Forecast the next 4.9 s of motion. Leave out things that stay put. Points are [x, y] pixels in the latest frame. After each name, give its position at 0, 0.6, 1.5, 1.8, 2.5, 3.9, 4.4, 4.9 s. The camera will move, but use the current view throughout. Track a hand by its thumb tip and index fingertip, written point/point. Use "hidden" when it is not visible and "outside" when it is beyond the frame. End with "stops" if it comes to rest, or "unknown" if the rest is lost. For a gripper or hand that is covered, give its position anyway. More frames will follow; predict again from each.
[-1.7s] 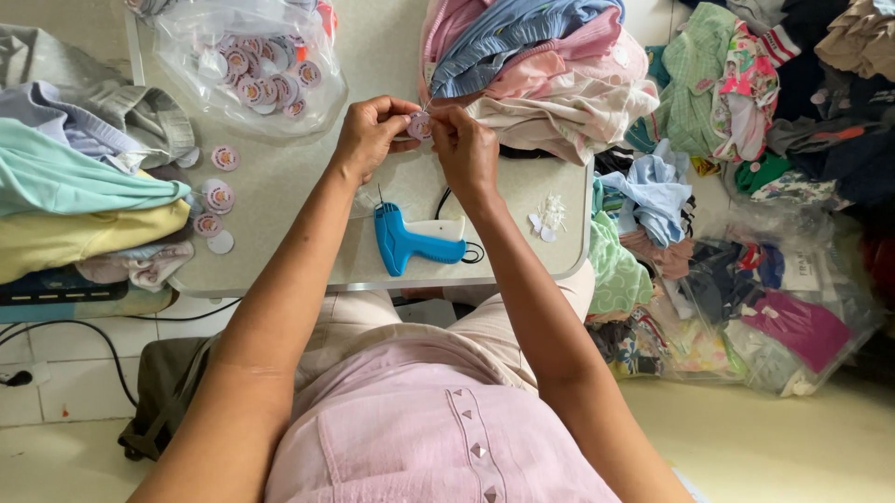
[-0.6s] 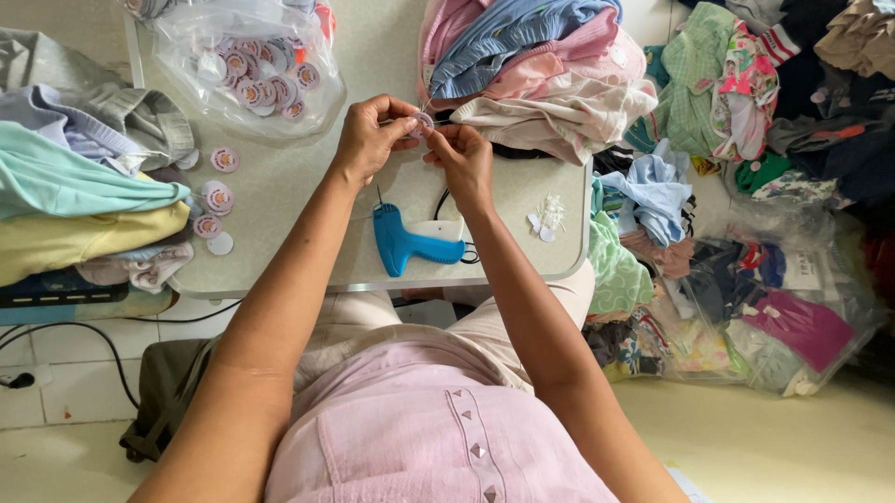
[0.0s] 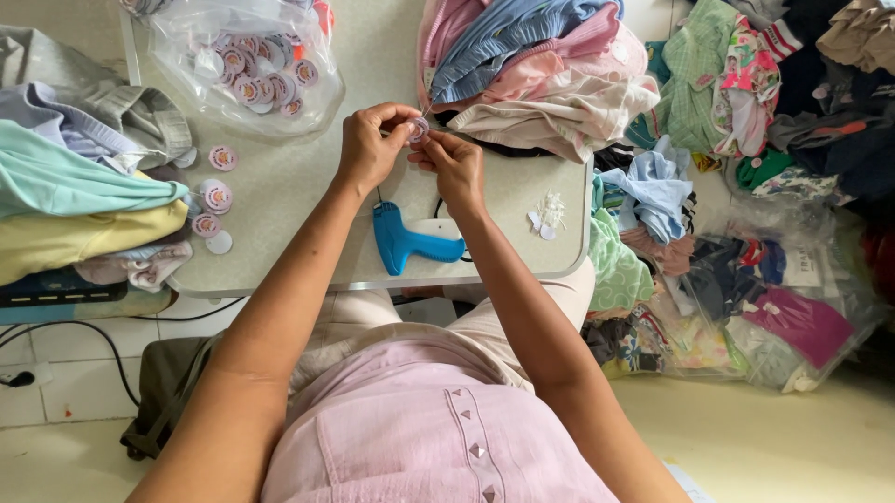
bunch of round pink tags: [417, 130] [419, 127] [467, 44] [403, 112] [397, 137] [401, 134] [402, 133] [408, 141]
bundle of pink, blue and black clothes: [534, 73] [534, 73] [528, 33] [526, 20] [500, 32] [501, 8] [491, 44] [491, 44]
left hand: [412, 123]/[421, 113] [420, 116]/[421, 111] [460, 44]/[459, 35] [399, 107]/[396, 102] [396, 129]/[393, 123] [397, 127]/[400, 126] [403, 128]/[403, 121] [409, 136]/[412, 126]

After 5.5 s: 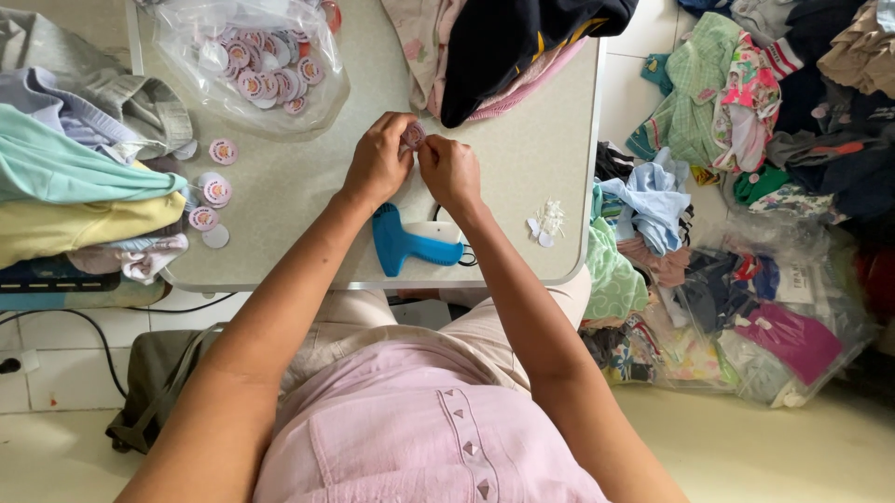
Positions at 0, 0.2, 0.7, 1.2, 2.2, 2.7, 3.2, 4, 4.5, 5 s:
bunch of round pink tags: [413, 136] [418, 141] [412, 133] [403, 126] [408, 111] [400, 108] [402, 110] [405, 102] [408, 95] [408, 92]
bundle of pink, blue and black clothes: [501, 50] [501, 50] [501, 50] [501, 50] [530, 18] [533, 41] [531, 38] [542, 57] [537, 66] [537, 66]
left hand: [407, 149]/[416, 115] [411, 156]/[428, 122] [419, 144]/[426, 121] [414, 144]/[416, 116] [411, 124]/[414, 98] [400, 116]/[406, 96] [405, 115]/[410, 102] [403, 109]/[414, 93] [412, 112]/[412, 88] [403, 102]/[409, 86]
right hand: [424, 146]/[432, 165] [426, 146]/[431, 163] [438, 140]/[428, 136] [456, 90]/[464, 112] [442, 33]/[445, 32] [508, 29]/outside outside outside [530, 140]/[545, 115] [539, 189]/[551, 172]

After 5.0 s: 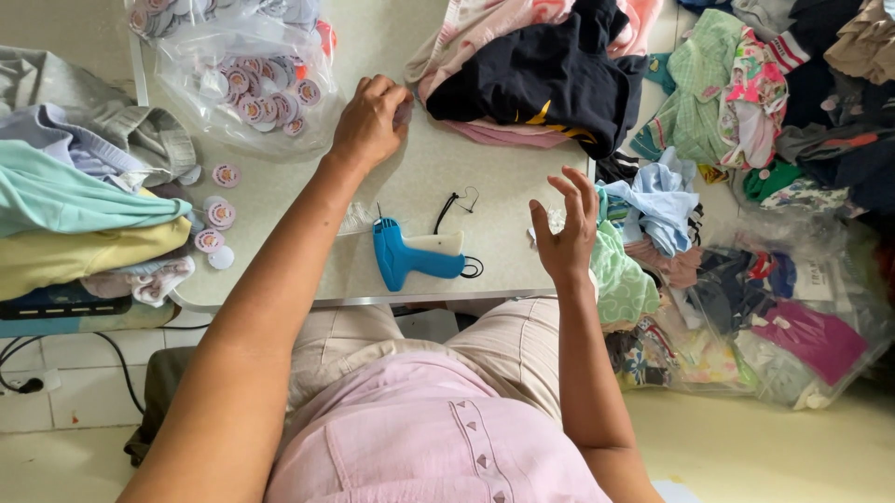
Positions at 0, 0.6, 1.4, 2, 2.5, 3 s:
left hand: [400, 119]/[405, 103] [395, 122]/[409, 81] [387, 150]/[384, 108] [396, 291]/[393, 286] unknown
right hand: [538, 201]/[548, 183] [542, 203]/[553, 185] [543, 207]/[556, 188] [430, 317]/[431, 297] [396, 355]/[391, 353] [391, 354]/[393, 349]

